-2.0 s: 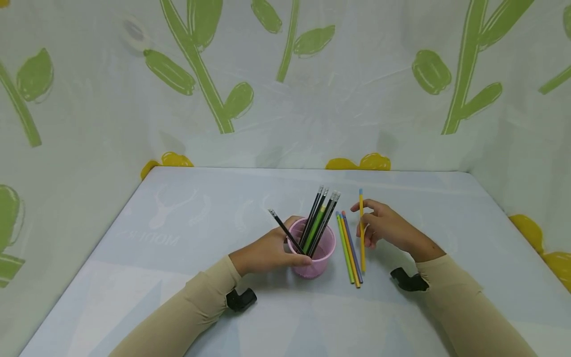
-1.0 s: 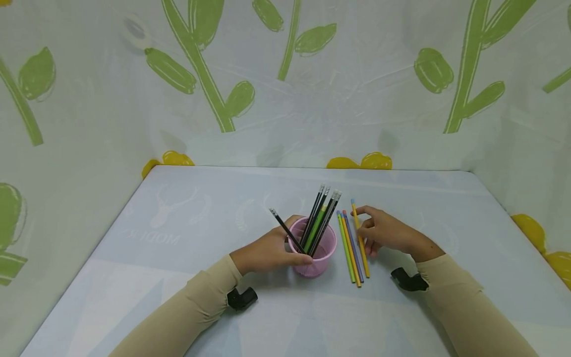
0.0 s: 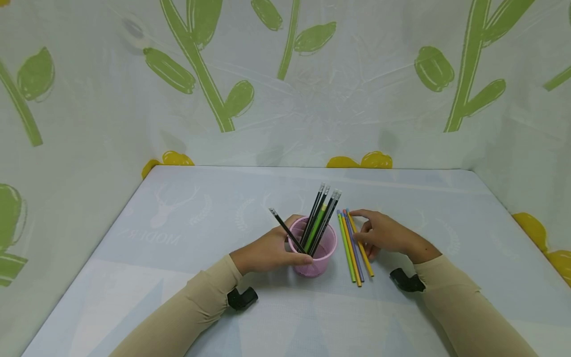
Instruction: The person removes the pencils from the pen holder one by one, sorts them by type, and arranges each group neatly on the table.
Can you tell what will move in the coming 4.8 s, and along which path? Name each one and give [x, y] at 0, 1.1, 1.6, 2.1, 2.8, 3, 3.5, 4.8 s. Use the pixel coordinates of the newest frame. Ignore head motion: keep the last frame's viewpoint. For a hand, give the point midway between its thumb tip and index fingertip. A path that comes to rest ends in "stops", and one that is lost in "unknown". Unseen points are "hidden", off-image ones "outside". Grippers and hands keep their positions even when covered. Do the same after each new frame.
green pencil with yellow cap: [315, 227] [315, 227] [315, 227] [315, 227] [315, 227] [315, 227] [315, 227] [328, 223]
right hand: [349, 226] [347, 228] [347, 228] [342, 220] [330, 215] [328, 215] [323, 218] [339, 208]

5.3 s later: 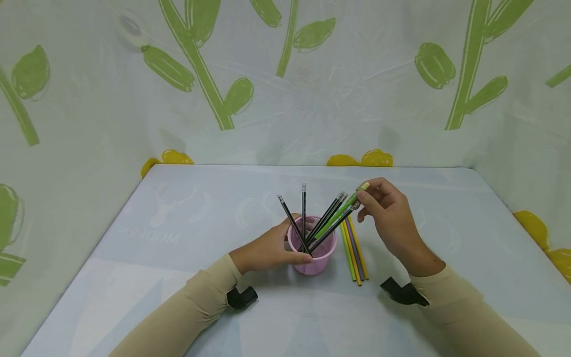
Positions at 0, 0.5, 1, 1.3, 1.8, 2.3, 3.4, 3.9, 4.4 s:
green pencil with yellow cap: [340, 213] [356, 205] [375, 202] [385, 209] [381, 217] [368, 227] [366, 242] [365, 246] [364, 248]
right hand: [358, 194] [376, 183] [396, 177] [401, 180] [384, 186] [366, 204] [358, 222] [355, 228] [354, 229]

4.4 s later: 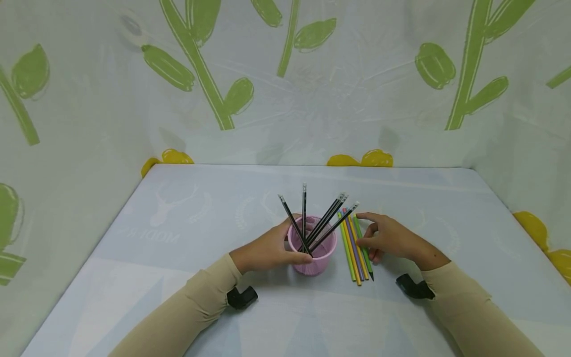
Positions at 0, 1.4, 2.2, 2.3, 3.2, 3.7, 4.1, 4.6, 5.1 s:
green pencil with yellow cap: [364, 248] [368, 262] stops
black pencil with eraser: [334, 227] [334, 227] [334, 227] [334, 230] [336, 234] [338, 233] [341, 228] [351, 218] [359, 212]
right hand: [354, 230] [349, 223] [340, 237] [340, 237] [334, 237] [336, 236] [341, 229] [352, 215] [364, 207]

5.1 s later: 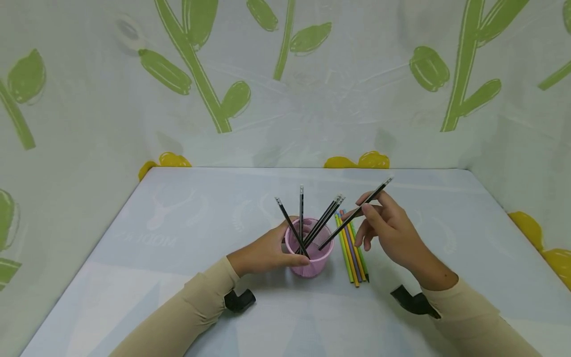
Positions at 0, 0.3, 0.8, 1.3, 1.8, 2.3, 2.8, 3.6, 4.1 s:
black pencil with eraser: [355, 213] [360, 211] [358, 213] [346, 222] [337, 229] stops
black pencil with eraser: [292, 227] [292, 227] [292, 227] [292, 227] [292, 227] [293, 229] [295, 230] [296, 225] [289, 211]
left hand: [310, 242] [310, 242] [310, 242] [310, 242] [310, 239] [293, 224] [292, 226] [292, 219] [279, 201]
right hand: [360, 208] [364, 204] [361, 207] [348, 217] [334, 233] [331, 235] [326, 239] [317, 244] [319, 242]

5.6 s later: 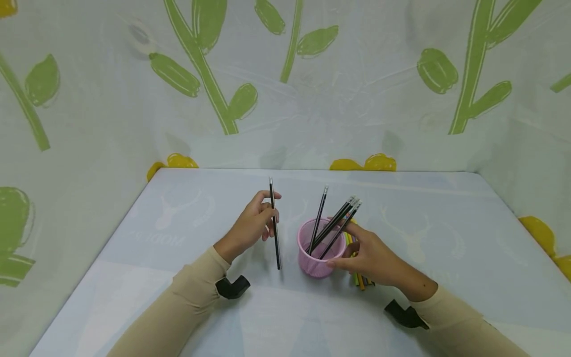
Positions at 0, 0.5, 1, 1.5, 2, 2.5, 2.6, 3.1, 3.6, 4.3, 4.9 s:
black pencil with eraser: [275, 223] [275, 238] [275, 242] [275, 244] [274, 243] [272, 243] [272, 243] [273, 245] [273, 245] [265, 268] [265, 268]
left hand: [276, 204] [280, 222] [278, 226] [278, 227] [279, 226] [279, 226] [279, 226] [279, 228] [279, 227] [307, 207] [315, 216]

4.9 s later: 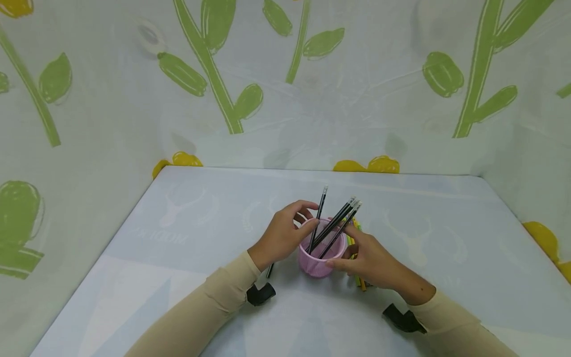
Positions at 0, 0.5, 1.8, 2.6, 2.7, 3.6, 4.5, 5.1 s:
black pencil with eraser: [318, 218] [318, 219] [312, 213] [301, 199] [296, 196] [286, 215] [277, 238] [277, 242]
left hand: [318, 216] [318, 219] [313, 210] [301, 193] [296, 187] [288, 194] [283, 218] [285, 223]

